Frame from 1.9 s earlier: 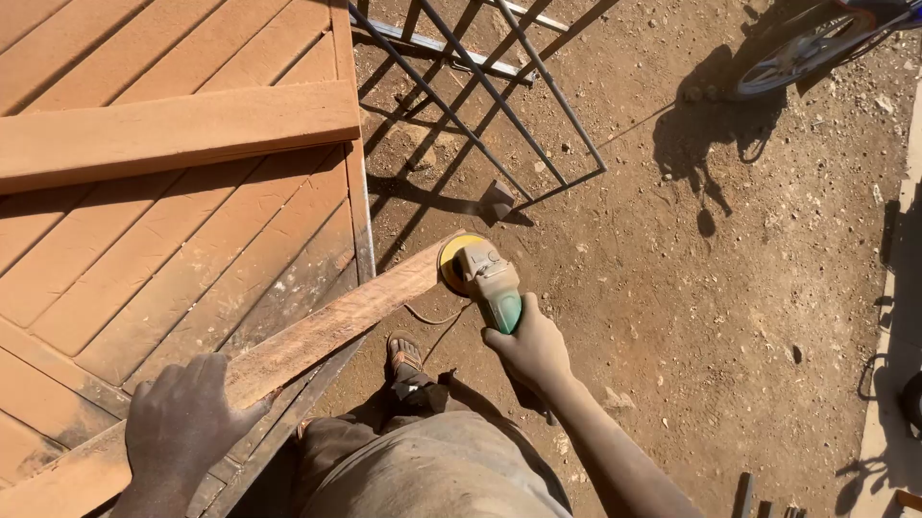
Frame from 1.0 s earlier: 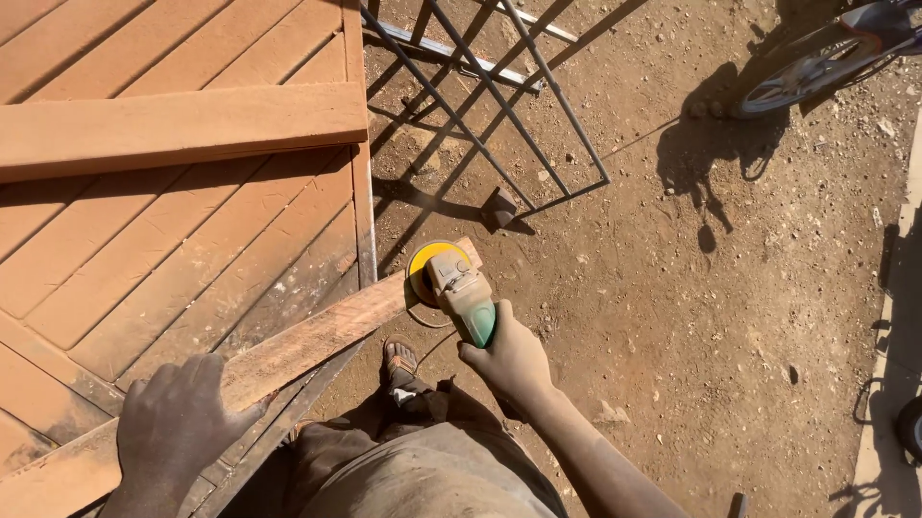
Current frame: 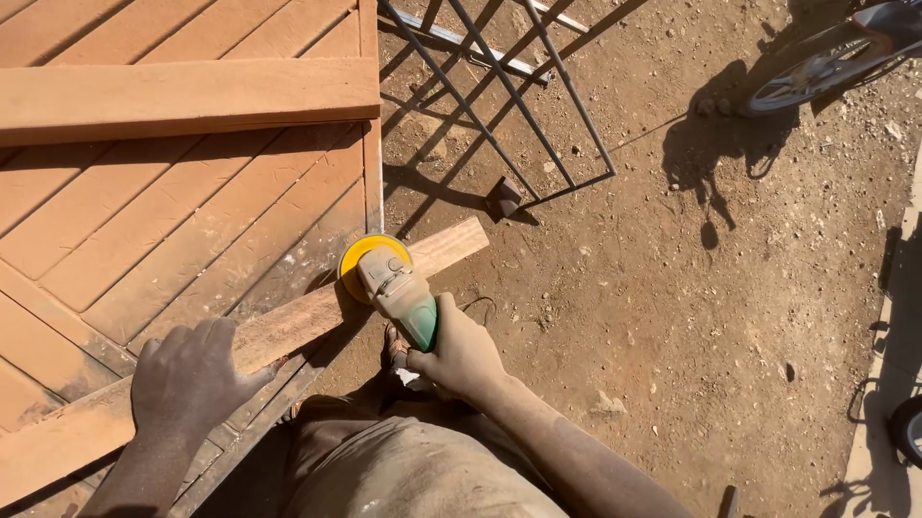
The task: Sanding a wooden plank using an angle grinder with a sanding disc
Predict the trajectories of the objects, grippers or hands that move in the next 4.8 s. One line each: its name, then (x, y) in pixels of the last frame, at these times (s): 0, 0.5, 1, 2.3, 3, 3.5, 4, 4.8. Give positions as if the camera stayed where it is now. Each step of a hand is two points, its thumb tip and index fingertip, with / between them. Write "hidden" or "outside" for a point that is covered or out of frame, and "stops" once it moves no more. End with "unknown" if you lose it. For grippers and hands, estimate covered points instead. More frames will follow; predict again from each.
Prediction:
green angle grinder with yellow sanding disc: (402, 299) (531, 277) (371, 337) (471, 302) (370, 338) (307, 346) (425, 305) (419, 291)
long curved wooden plank: (274, 335) (295, 326) (273, 336) (147, 395) (146, 397) (150, 393) (167, 387) (88, 426)
left hand: (279, 374)/(225, 339) (280, 373)/(227, 343) (283, 370)/(221, 345) (117, 457)/(54, 407) (120, 456)/(48, 415) (119, 458)/(53, 410) (115, 459)/(50, 418) (115, 455)/(44, 422)
right hand: (396, 358)/(438, 323) (514, 315)/(545, 305) (395, 395)/(411, 350) (446, 334)/(487, 320) (362, 396)/(402, 352) (304, 403)/(344, 363) (411, 348)/(448, 325) (383, 331)/(434, 313)

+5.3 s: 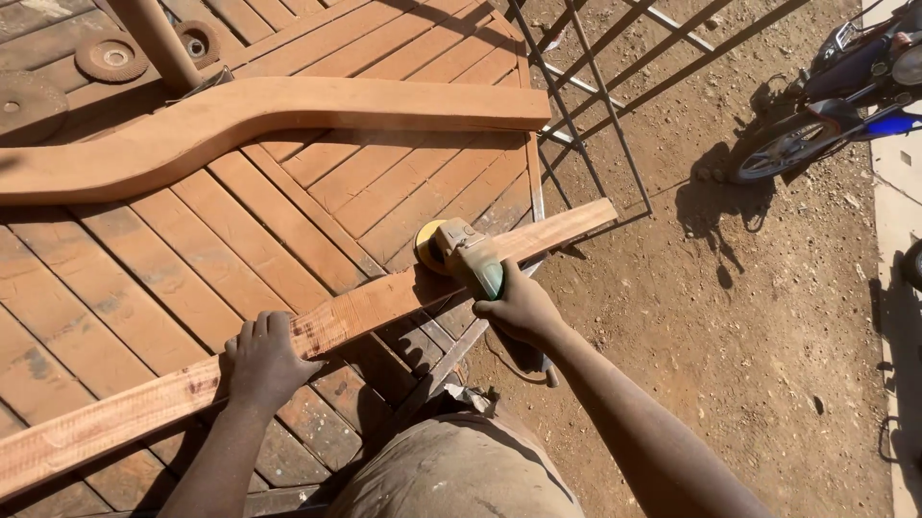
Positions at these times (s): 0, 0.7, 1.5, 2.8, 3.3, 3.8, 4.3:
green angle grinder with yellow sanding disc: (475, 263) (473, 259) (433, 294) (553, 271) (458, 296) (485, 289) (400, 328)
long curved wooden plank: (329, 325) (322, 329) (314, 330) (341, 321) (330, 328) (292, 344) (273, 352)
left hand: (329, 362)/(285, 330) (334, 356)/(289, 334) (332, 352)/(287, 334) (331, 359)/(280, 336) (329, 363)/(285, 337) (260, 390)/(235, 359) (252, 393)/(232, 364)
right hand: (470, 305)/(498, 271) (462, 297)/(495, 277) (425, 344)/(459, 312) (539, 305)/(569, 287) (462, 345)/(482, 301) (462, 325)/(504, 310) (381, 388)/(426, 346)

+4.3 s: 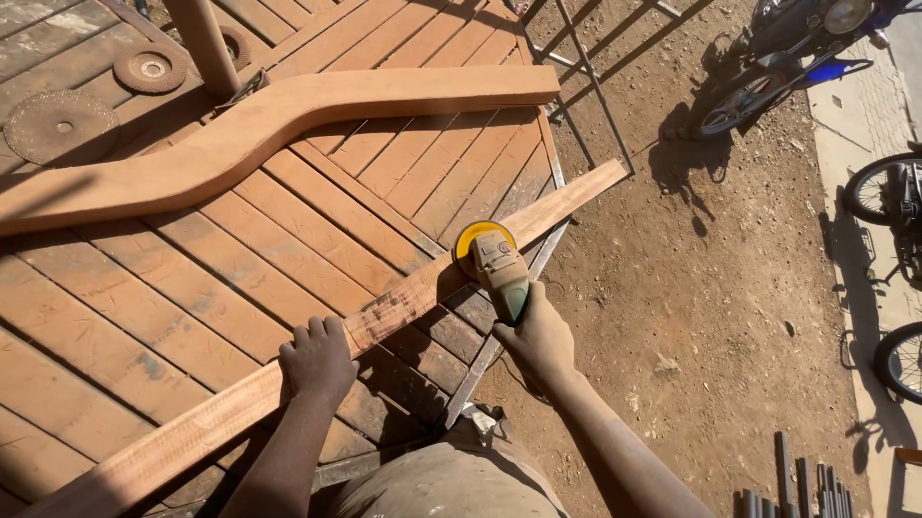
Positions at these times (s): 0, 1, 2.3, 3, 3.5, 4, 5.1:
green angle grinder with yellow sanding disc: (503, 278) (530, 289) (417, 309) (451, 281) (489, 272) (496, 274) (421, 341)
long curved wooden plank: (367, 325) (368, 327) (362, 336) (368, 327) (370, 326) (353, 338) (348, 339)
left hand: (355, 363)/(335, 340) (346, 360)/(335, 341) (340, 366)/(331, 342) (354, 368)/(335, 341) (352, 364)/(335, 342) (296, 411)/(263, 372) (285, 404)/(263, 382)
right hand: (498, 329)/(526, 290) (520, 334)/(552, 303) (449, 357)/(450, 306) (455, 332)/(478, 283) (482, 323)/(513, 295) (492, 324)/(523, 304) (456, 394)/(457, 337)

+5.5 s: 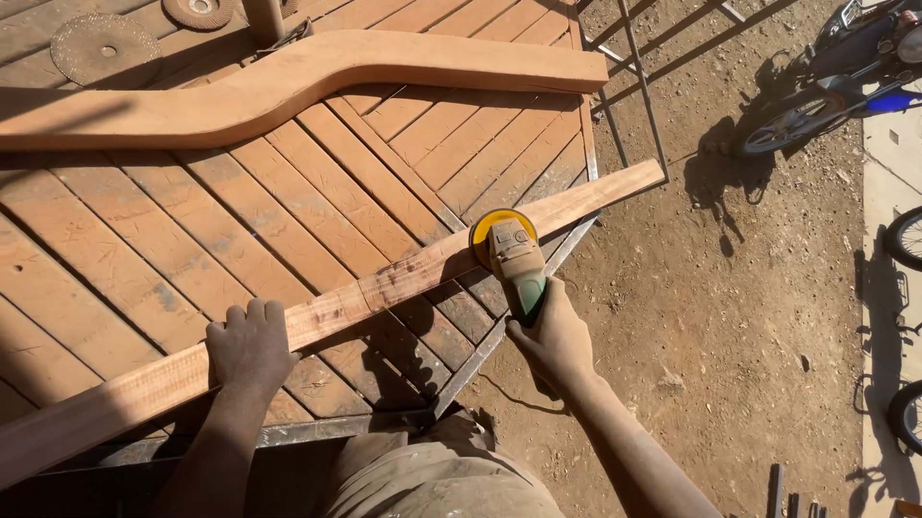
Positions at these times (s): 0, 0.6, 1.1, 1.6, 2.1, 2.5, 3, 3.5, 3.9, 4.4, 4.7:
green angle grinder with yellow sanding disc: (519, 269) (472, 262) (375, 294) (358, 320) (340, 342) (344, 350) (330, 336) (254, 365) (445, 295) (198, 399) (257, 374)
long curved wooden plank: (367, 295) (317, 315) (290, 328) (268, 336) (268, 338) (267, 337) (261, 340) (326, 313) (287, 329) (280, 332) (236, 356)
left hand: (294, 348)/(273, 325) (260, 375)/(234, 339) (241, 383)/(220, 339) (226, 387)/(191, 354) (222, 393)/(193, 352) (221, 391)/(185, 355) (224, 389)/(185, 354) (160, 437)/(142, 373) (126, 426)/(116, 388) (17, 480)/outside outside
right hand: (512, 325)/(545, 286) (456, 317)/(495, 294) (369, 352)/(406, 315) (346, 385)/(386, 348) (333, 408)/(371, 364) (335, 413)/(375, 372) (329, 400)/(365, 356) (268, 435)/(294, 374) (431, 351)/(470, 327) (214, 467)/(245, 417) (260, 441)/(291, 402)

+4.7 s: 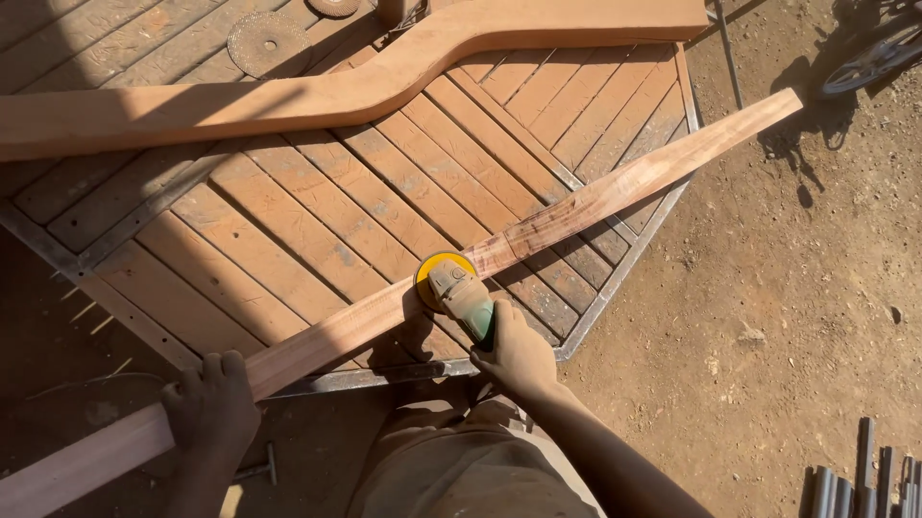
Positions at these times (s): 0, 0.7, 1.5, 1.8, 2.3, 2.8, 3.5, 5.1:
green angle grinder with yellow sanding disc: (464, 299) (476, 299) (445, 349) (282, 406) (426, 343) outside outside outside
long curved wooden plank: (408, 298) (422, 287) (400, 295) (410, 292) (386, 312) (345, 340) (210, 429) (394, 306)
left hand: (248, 397)/(227, 360) (244, 376)/(235, 371) (86, 508)/(8, 467) (73, 513)/(10, 490) outside outside outside (89, 502)/(74, 447)
right hand: (477, 352)/(494, 322) (480, 358)/(505, 321) (428, 395)/(463, 385) (297, 474)/(321, 434) (413, 388)/(445, 369) outside outside outside

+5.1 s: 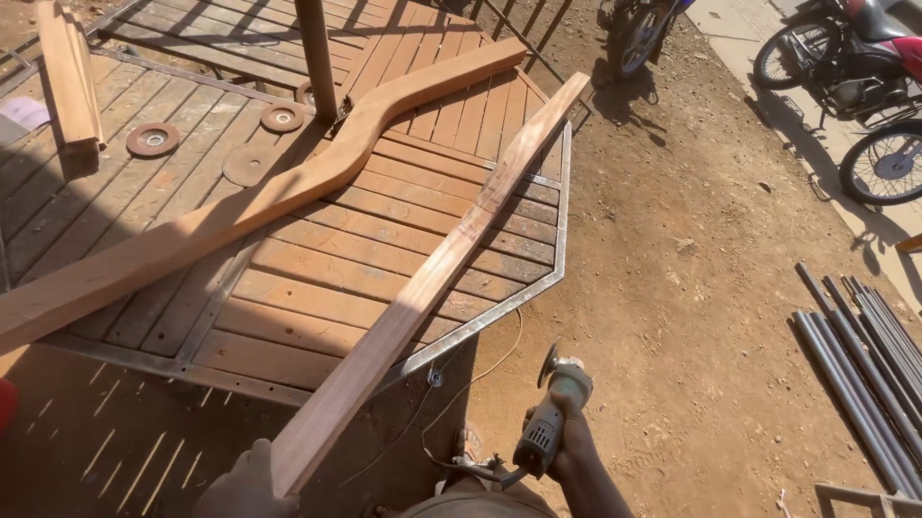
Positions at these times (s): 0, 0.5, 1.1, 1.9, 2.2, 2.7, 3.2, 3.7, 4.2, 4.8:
green angle grinder with yellow sanding disc: (555, 407) (588, 360) (568, 346) (309, 486) (419, 331) (482, 230) (502, 206) (457, 287) (499, 223) (504, 185)
long curved wooden plank: (447, 259) (443, 267) (439, 275) (415, 299) (440, 286) (445, 283) (454, 258) (457, 255) (447, 270) (466, 239)
right hand: (553, 394)/(543, 407) (586, 347)/(575, 360) (557, 344)/(553, 352) (363, 501)/(348, 462) (447, 368)/(451, 340) (502, 259)/(505, 241) (522, 233)/(521, 212) (497, 297)/(489, 280) (514, 254)/(521, 236) (527, 204)/(520, 180)

